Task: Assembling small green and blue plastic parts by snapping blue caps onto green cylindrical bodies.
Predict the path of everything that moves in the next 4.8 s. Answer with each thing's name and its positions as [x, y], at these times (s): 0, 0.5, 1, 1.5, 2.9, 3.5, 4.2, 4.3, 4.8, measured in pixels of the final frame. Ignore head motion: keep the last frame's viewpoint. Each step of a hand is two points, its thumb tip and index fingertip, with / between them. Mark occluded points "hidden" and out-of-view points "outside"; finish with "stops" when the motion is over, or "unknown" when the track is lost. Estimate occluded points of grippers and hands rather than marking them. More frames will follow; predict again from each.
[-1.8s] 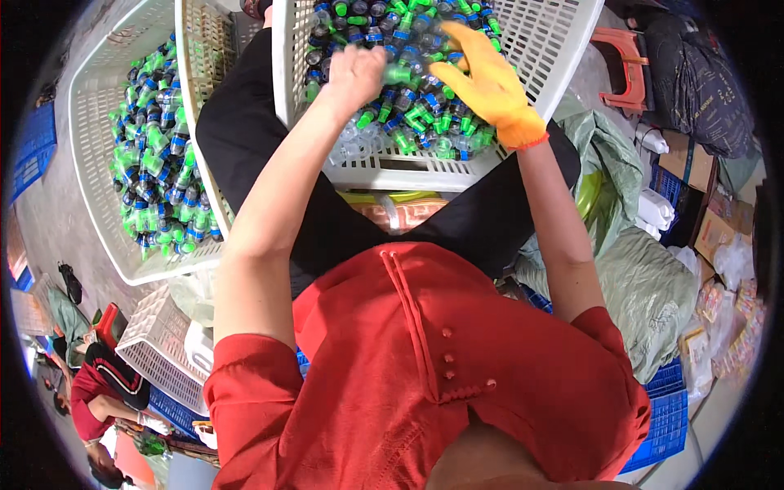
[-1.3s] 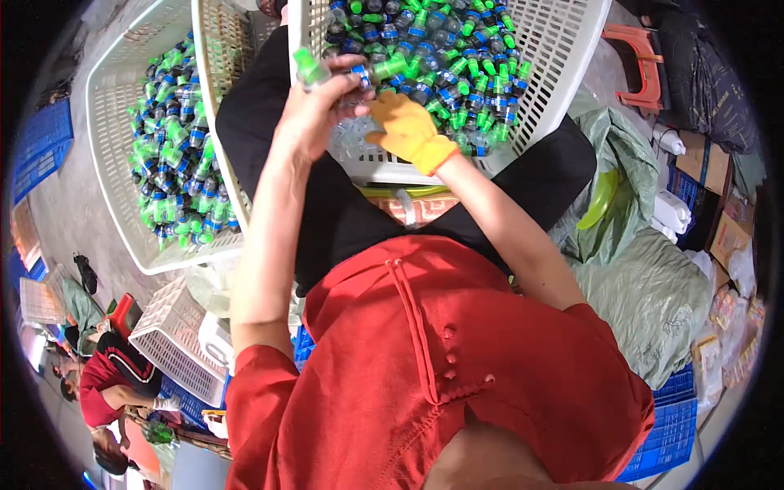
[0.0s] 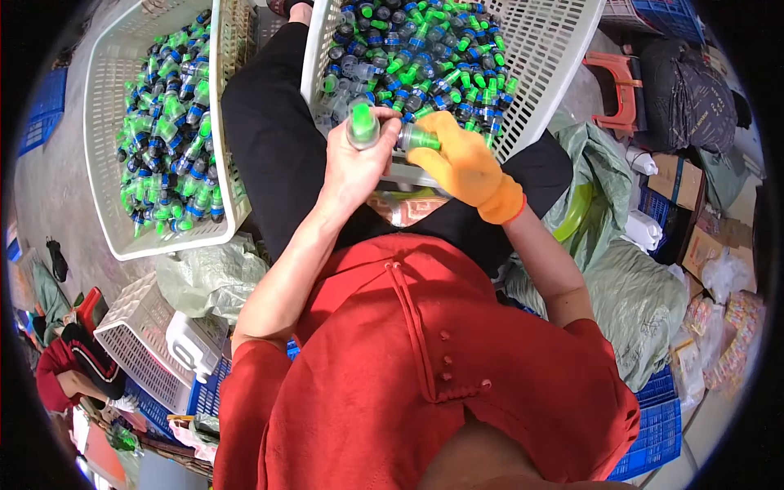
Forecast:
green and blue plastic part: [363, 126] [349, 205] hidden hidden hidden hidden hidden hidden hidden
green and blue plastic part: [414, 137] [374, 157] hidden hidden hidden hidden hidden hidden hidden
green and blue plastic part: hidden hidden hidden [390, 84] [385, 105] [284, 119] [392, 155] [402, 162] [375, 184]
green and blue plastic part: hidden hidden hidden hidden hidden [343, 110] [434, 168] [430, 166] [395, 159]
left hand: [395, 126]/[397, 121] [376, 161]/[374, 141] [329, 76]/[323, 50] [378, 72]/[374, 70] [366, 95]/[364, 92] [330, 127]/[323, 110] [415, 158]/[418, 154] [423, 160]/[421, 152] [399, 171]/[402, 147]
right hand: [427, 153]/[421, 125] [371, 148]/[363, 122] [389, 64]/[388, 43] [455, 111]/[458, 85] [436, 119]/[447, 91] [345, 102]/[337, 86] [426, 189]/[430, 150] [427, 194]/[418, 168] [400, 198]/[394, 159]

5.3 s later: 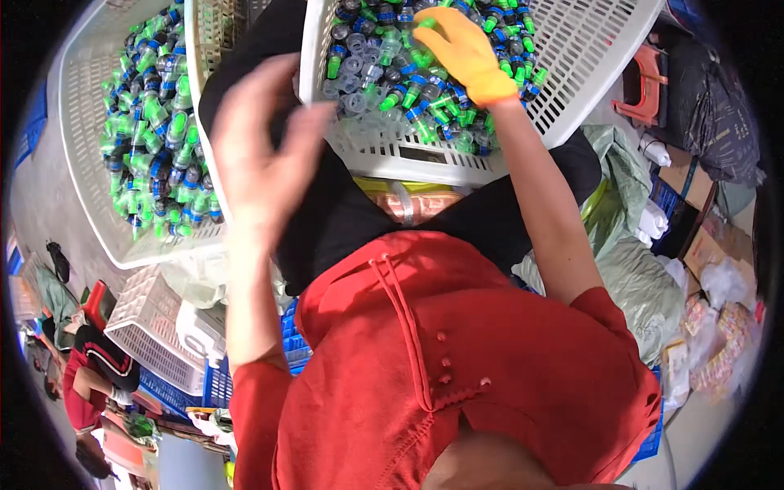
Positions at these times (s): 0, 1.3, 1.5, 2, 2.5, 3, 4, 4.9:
green and blue plastic part: hidden [419, 212] [428, 199] [423, 194] [421, 195] [402, 89] [362, 118] [114, 216]
left hand: [322, 115]/[283, 56] [406, 219]/[404, 190] [422, 218]/[409, 175] [408, 190]/[392, 151] [405, 192]/[394, 175] [378, 81]/[379, 73] [404, 137]/[408, 132] [132, 198]/[117, 208]
right hand: [426, 39]/[417, 17] [424, 230]/[419, 207] [436, 221]/[423, 196] [420, 215]/[418, 193] [419, 211]/[418, 196] [453, 126]/[455, 102] [431, 159]/[420, 137] [424, 79]/[422, 66]

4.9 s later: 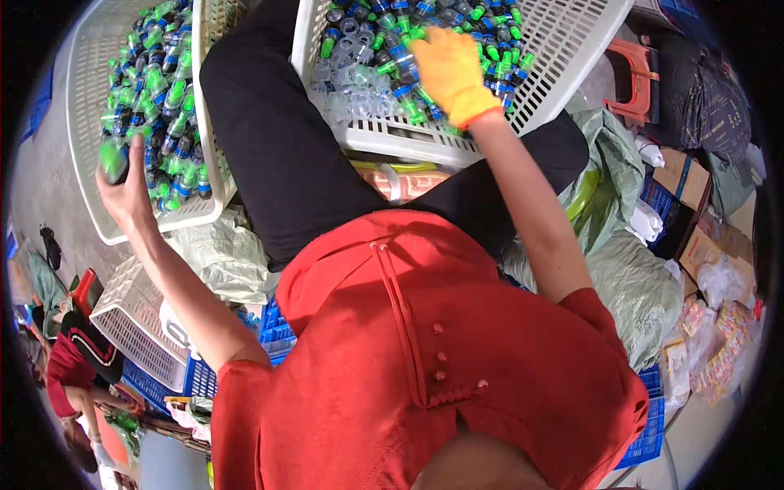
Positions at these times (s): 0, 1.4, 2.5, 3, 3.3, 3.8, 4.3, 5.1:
green and blue plastic part: hidden [415, 108] hidden [383, 60] [321, 78] [349, 87] [381, 84] [259, 121]
green and blue plastic part: hidden hidden hidden hidden [383, 78] [410, 118] [420, 118] [288, 82]
left hand: [134, 143]/[117, 154] [401, 124]/[398, 93] [434, 150]/[429, 131] [403, 78]/[394, 55] [357, 79]/[361, 74] [388, 106]/[388, 98] [406, 103]/[396, 98] [292, 82]/[271, 68]
right hand: [423, 62]/[422, 50] [433, 124]/[431, 89] [453, 159]/[446, 157] [434, 59]/[423, 40] [423, 40]/[412, 21] [429, 127]/[427, 101] [405, 134]/[414, 104] [329, 114]/[322, 110]

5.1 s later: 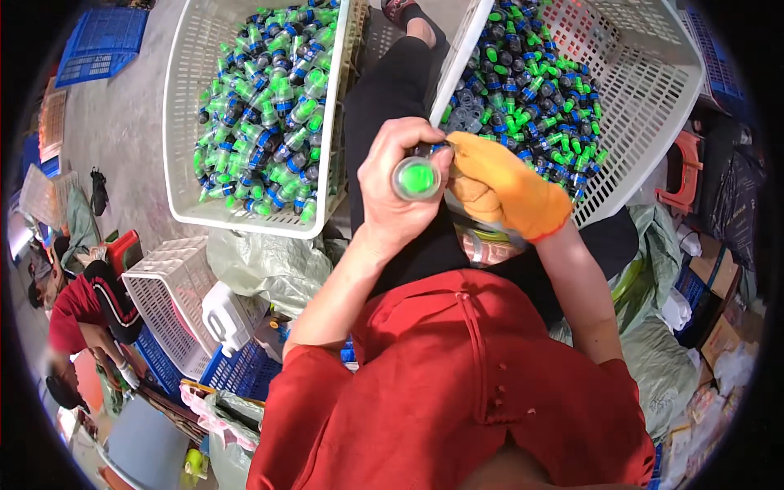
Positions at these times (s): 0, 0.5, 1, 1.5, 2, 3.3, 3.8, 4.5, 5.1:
green and blue plastic part: [416, 179] [291, 68] hidden hidden hidden hidden hidden hidden hidden
green and blue plastic part: [436, 149] [360, 62] hidden hidden hidden hidden hidden hidden hidden
green and blue plastic part: hidden hidden hidden hidden hidden [496, 237] [495, 245] [496, 175] [442, 170]
left hand: [450, 154]/[440, 138] [344, 61]/[335, 60] [316, 136]/[250, 130] [233, 87]/[212, 62] [466, 136]/[467, 118] [483, 244]/[482, 219] [480, 245]/[481, 224] [485, 160]/[503, 153] [472, 186]/[467, 174]
right hand: [459, 185]/[449, 177] [476, 121]/[471, 81] [497, 205]/[491, 192] [495, 172]/[490, 159] [502, 148]/[503, 133] [507, 253]/[511, 224] [501, 262]/[509, 234] [540, 197]/[542, 178] [514, 180]/[506, 163]

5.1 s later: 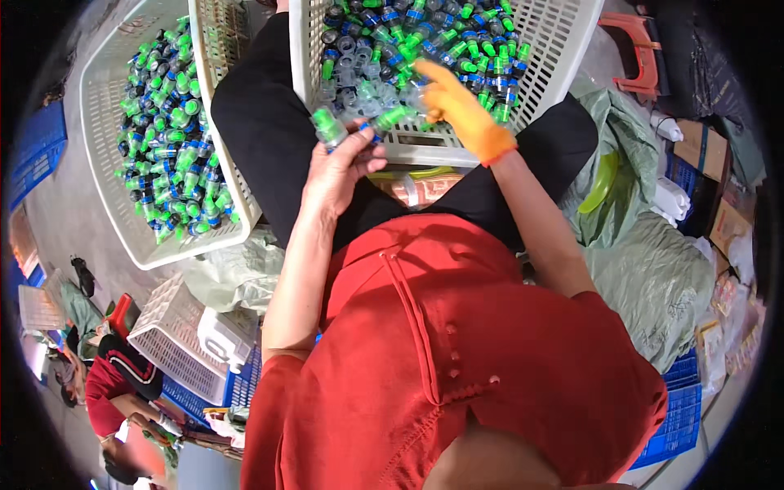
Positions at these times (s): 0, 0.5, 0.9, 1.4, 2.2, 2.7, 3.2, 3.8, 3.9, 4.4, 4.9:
green and blue plastic part: [328, 127] [350, 115] [379, 137] [354, 193] hidden hidden hidden hidden hidden hidden hidden
green and blue plastic part: [383, 122] [413, 116] [413, 134] [370, 149] hidden hidden hidden hidden hidden hidden hidden
green and blue plastic part: hidden hidden hidden hidden hidden hidden [349, 99] [407, 152] [407, 147] [394, 160] [400, 125]
left hand: [363, 131]/[360, 121] [391, 120]/[395, 111] [407, 145]/[405, 137] [372, 166]/[370, 135] [372, 59]/[378, 55] [361, 52]/[365, 45] [342, 116]/[344, 98] [401, 167]/[405, 141] [392, 162]/[395, 142] [391, 171]/[385, 145] [374, 100]/[378, 118]
right hand: [423, 106]/[409, 93] [440, 121]/[431, 89] [433, 165]/[423, 141] [392, 173]/[371, 145] [435, 47]/[430, 30] [405, 66]/[405, 53] [388, 83]/[391, 64] [430, 178]/[408, 148] [425, 165]/[418, 130] [419, 186]/[391, 157] [400, 144]/[394, 99]

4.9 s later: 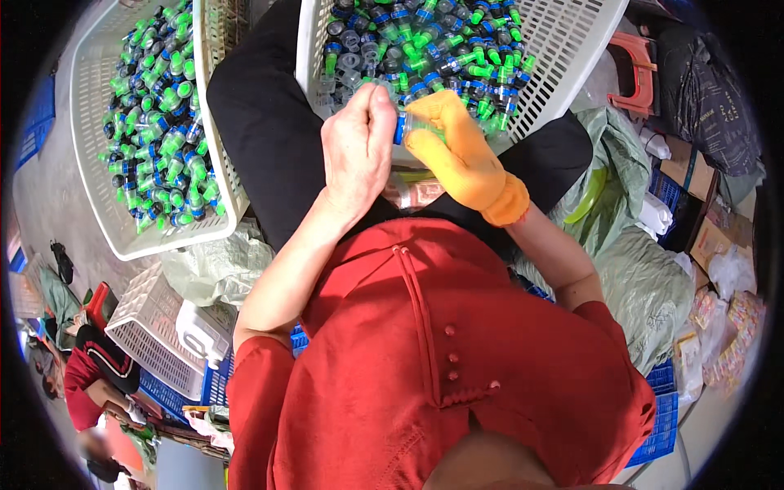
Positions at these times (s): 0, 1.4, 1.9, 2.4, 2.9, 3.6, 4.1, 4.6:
green and black plastic part: hidden [388, 122] [413, 173] [421, 149] [483, 81] [400, 6] [310, 73] [407, 108]
green and black plastic part: hidden hidden hidden hidden hidden hidden [379, 72] [443, 122]
clear plastic cap: hidden hidden hidden hidden hidden hidden [422, 65] [449, 124]
left hand: [387, 101]/[388, 120] [390, 146]/[378, 126] [419, 186]/[414, 153] [414, 145]/[410, 121] [467, 75]/[463, 65] [409, 26]/outside [352, 75]/[356, 68] [416, 103]/[420, 94]
right hand: [408, 148]/[406, 102] [421, 80]/[409, 56] [428, 180]/[414, 155] [422, 146]/[420, 128] [483, 85]/[486, 69] [412, 77]/[411, 70] [433, 79]/[424, 52] [437, 144]/[423, 115]

